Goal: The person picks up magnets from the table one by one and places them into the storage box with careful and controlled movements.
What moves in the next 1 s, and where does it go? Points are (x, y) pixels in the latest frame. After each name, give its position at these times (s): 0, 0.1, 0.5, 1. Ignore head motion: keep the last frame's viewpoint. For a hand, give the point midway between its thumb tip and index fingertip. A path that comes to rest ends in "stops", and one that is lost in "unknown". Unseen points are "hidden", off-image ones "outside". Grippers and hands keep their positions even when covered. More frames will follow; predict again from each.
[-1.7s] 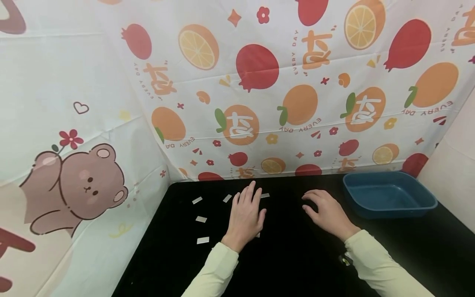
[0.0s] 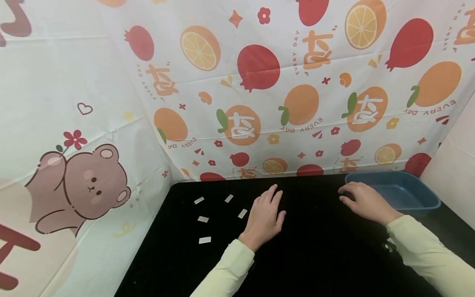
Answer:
left hand: (271, 201) (273, 201) (278, 203) (283, 206)
right hand: (328, 197) (331, 196) (338, 194) (348, 191)

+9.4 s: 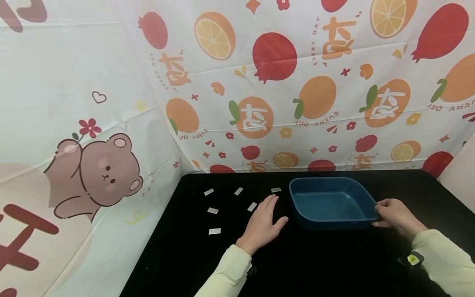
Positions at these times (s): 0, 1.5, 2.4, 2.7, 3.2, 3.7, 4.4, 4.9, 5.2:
blue plastic storage box: (333, 202) (318, 205) stops
left hand: (271, 208) (257, 203) (253, 203) (250, 199) (248, 191) (245, 188) (245, 187) (251, 184) (256, 184)
right hand: (366, 209) (349, 213) (340, 196) stops

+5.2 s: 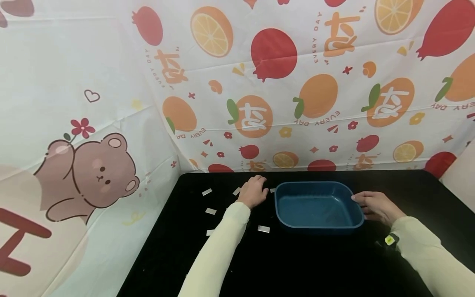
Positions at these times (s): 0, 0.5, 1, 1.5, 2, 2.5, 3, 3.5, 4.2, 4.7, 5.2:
small silver rectangular magnet: (273, 191) (273, 191) (273, 191) (273, 190) (273, 189) (273, 189) (272, 187) (267, 183) (259, 181) (268, 182) (283, 186)
left hand: (255, 185) (259, 188) (260, 189) (261, 191) (260, 191) (260, 191) (256, 191) (252, 186) (243, 183) (251, 183) (266, 186)

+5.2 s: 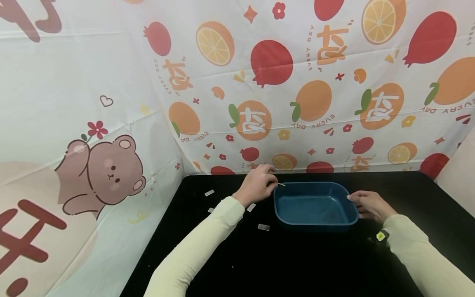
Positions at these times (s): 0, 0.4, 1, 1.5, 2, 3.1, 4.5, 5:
small silver rectangular magnet: (281, 184) (284, 184) (291, 188) hidden hidden hidden hidden (289, 207)
left hand: (265, 185) (269, 184) (277, 187) (278, 188) (282, 189) (279, 196) (277, 197) (274, 193)

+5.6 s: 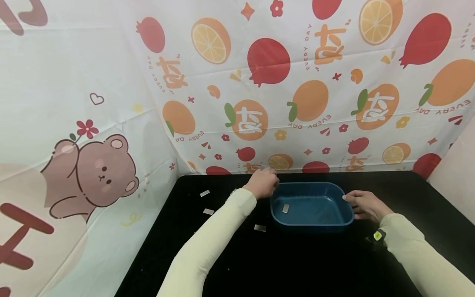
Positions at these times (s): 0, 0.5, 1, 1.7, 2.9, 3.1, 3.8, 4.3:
left hand: (264, 189) (258, 188) (250, 190) (244, 196) (242, 213) (241, 216) (244, 224) (245, 228)

